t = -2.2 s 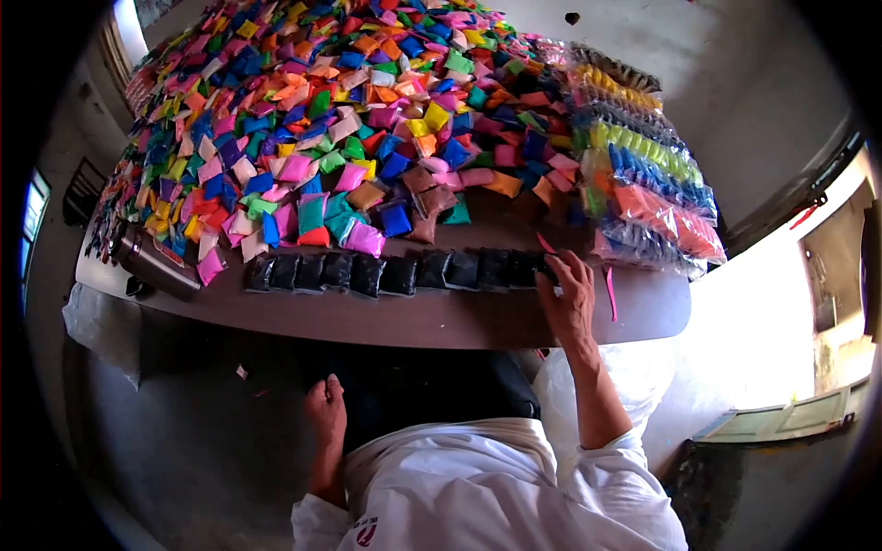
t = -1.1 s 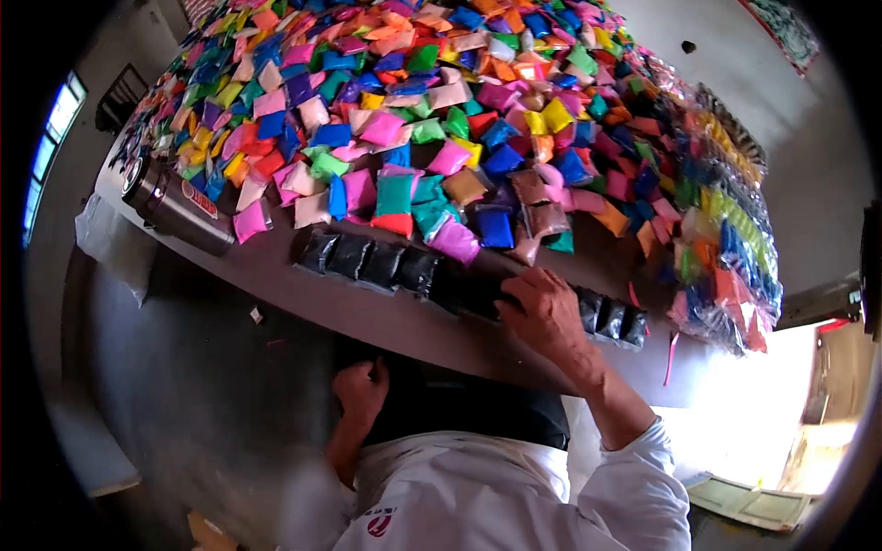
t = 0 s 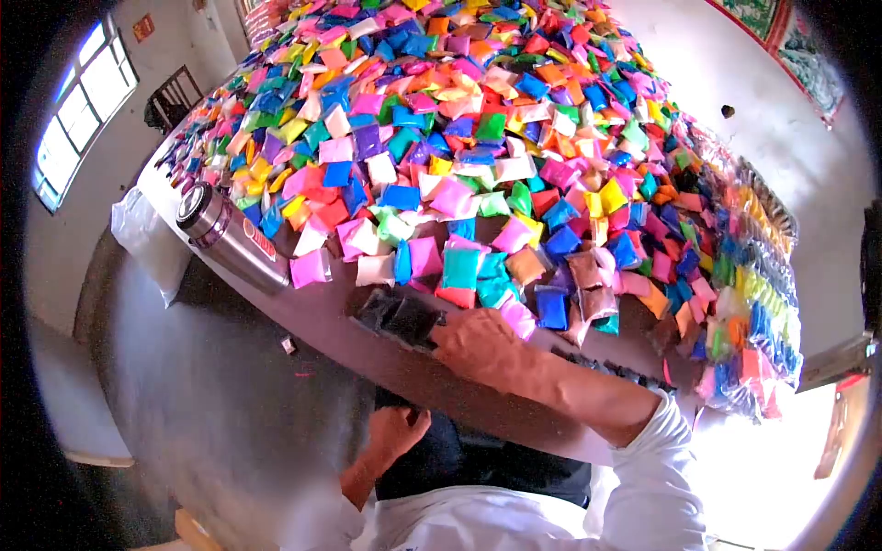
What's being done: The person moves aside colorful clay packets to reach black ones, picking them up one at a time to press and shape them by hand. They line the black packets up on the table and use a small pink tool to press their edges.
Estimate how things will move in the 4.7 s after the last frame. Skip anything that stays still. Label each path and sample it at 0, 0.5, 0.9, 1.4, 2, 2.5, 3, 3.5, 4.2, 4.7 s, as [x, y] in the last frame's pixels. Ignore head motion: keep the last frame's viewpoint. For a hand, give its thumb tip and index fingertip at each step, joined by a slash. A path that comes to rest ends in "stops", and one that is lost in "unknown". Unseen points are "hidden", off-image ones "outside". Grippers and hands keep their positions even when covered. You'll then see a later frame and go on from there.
black clay packet: hidden hidden hidden hidden [509, 157] [563, 399] [569, 457] [577, 463] stops
left hand: [427, 412]/[414, 416] [424, 414]/[410, 426] [424, 416]/[413, 426] [417, 417]/[407, 426] [414, 410]/[401, 423] [518, 460]/[504, 465] [564, 475]/[551, 470] [570, 481]/[558, 476] [572, 488]/[561, 487] [568, 489]/[556, 487]
right hand: [443, 353]/[447, 341] [464, 250]/[461, 238] [480, 171]/[482, 171] [435, 135]/[439, 131] [521, 151]/[522, 140] [576, 395]/[571, 377] [582, 462]/[580, 436] [583, 477]/[576, 459] [582, 477]/[572, 480] [577, 474]/[571, 470]

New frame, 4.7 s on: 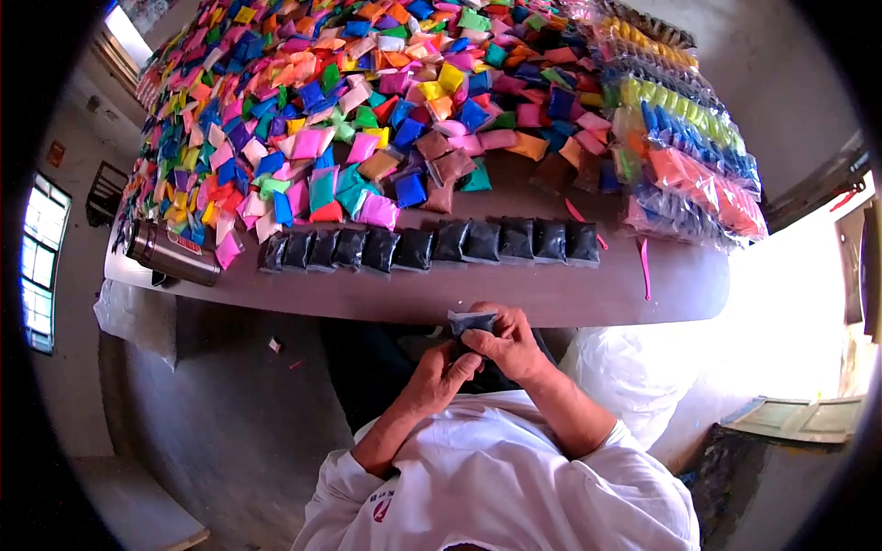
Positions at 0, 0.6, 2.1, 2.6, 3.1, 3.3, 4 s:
black clay packet: [470, 331] [472, 332] [448, 324] [467, 335] [469, 341] [468, 337] [632, 256]
left hand: [475, 356]/[476, 362] [472, 354]/[473, 362] [446, 343]/[458, 357] [466, 358]/[470, 361] [468, 358]/[469, 372] [467, 360]/[470, 372] [446, 341]/[449, 369]
right hand: [468, 334]/[465, 332] [466, 326]/[461, 334] [485, 330]/[473, 305] [465, 336]/[460, 330] [468, 343]/[463, 337] [473, 341]/[466, 340] [637, 252]/[645, 257]

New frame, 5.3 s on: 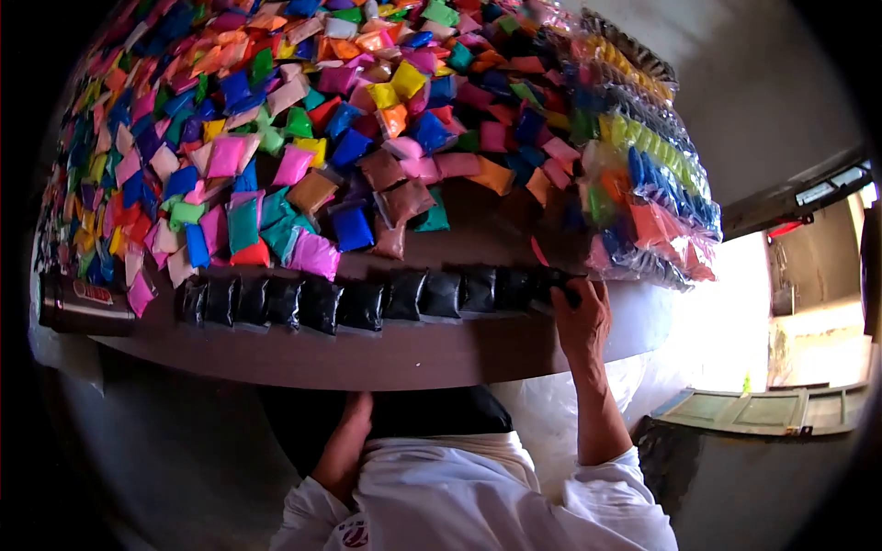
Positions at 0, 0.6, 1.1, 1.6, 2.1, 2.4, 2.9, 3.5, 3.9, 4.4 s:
black clay packet: [543, 289] [543, 289] [543, 289] [543, 289] [543, 289] [543, 289] [543, 289] [555, 279] [541, 267] [541, 267]
black clay packet: [513, 288] [513, 288] [513, 288] [513, 288] [513, 288] [513, 288] [513, 288] [513, 288] [508, 271] [513, 259]
black clay packet: [478, 291] [478, 291] [478, 291] [478, 291] [478, 291] [478, 291] [478, 291] [478, 291] [472, 272] [479, 253]
left hand: [367, 360]/[377, 366] [371, 361]/[382, 369] [370, 365]/[380, 376] [368, 367]/[376, 384] [365, 370]/[375, 388] [362, 372]/[373, 391] [371, 373]/[376, 385] [369, 377]/[376, 376] [374, 379]/[378, 391] [371, 377]/[375, 392]
right hand: [556, 293]/[570, 284] [480, 291]/[486, 273] [405, 307]/[401, 288] [328, 322]/[320, 302] [273, 328]/[261, 302] [269, 328]/[255, 305] [528, 335]/[541, 318] [545, 304]/[559, 281] [454, 320]/[456, 307] [370, 348]/[371, 332]

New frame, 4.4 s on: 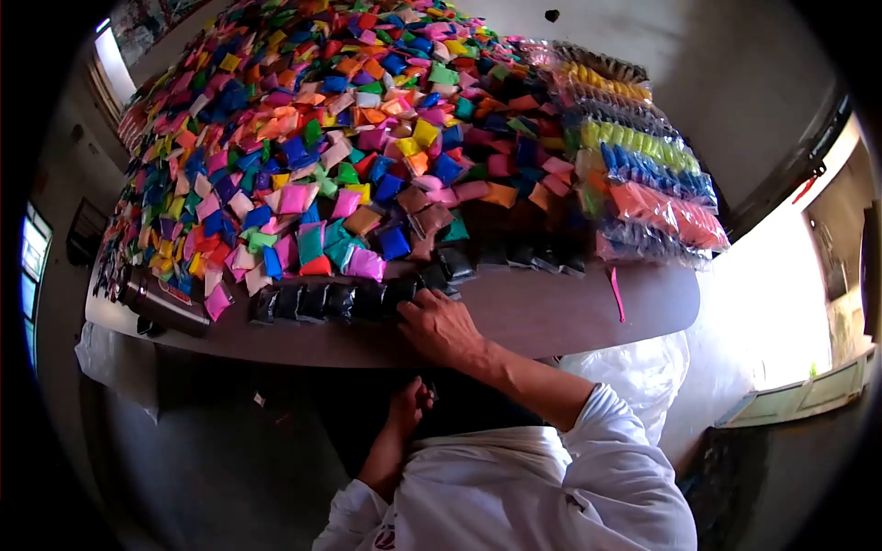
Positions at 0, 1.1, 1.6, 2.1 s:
bright pink clay packet: [364, 263] [364, 263] [353, 212] [349, 212]
dark blue clay packet: [394, 242] [357, 204] [365, 185] [358, 191]
tan clay packet: [362, 220] [329, 206] [331, 189] [331, 189]
right hand: [407, 325]/[407, 311] [368, 237]/[368, 210] [355, 227]/[350, 207] [361, 331]/[367, 323]

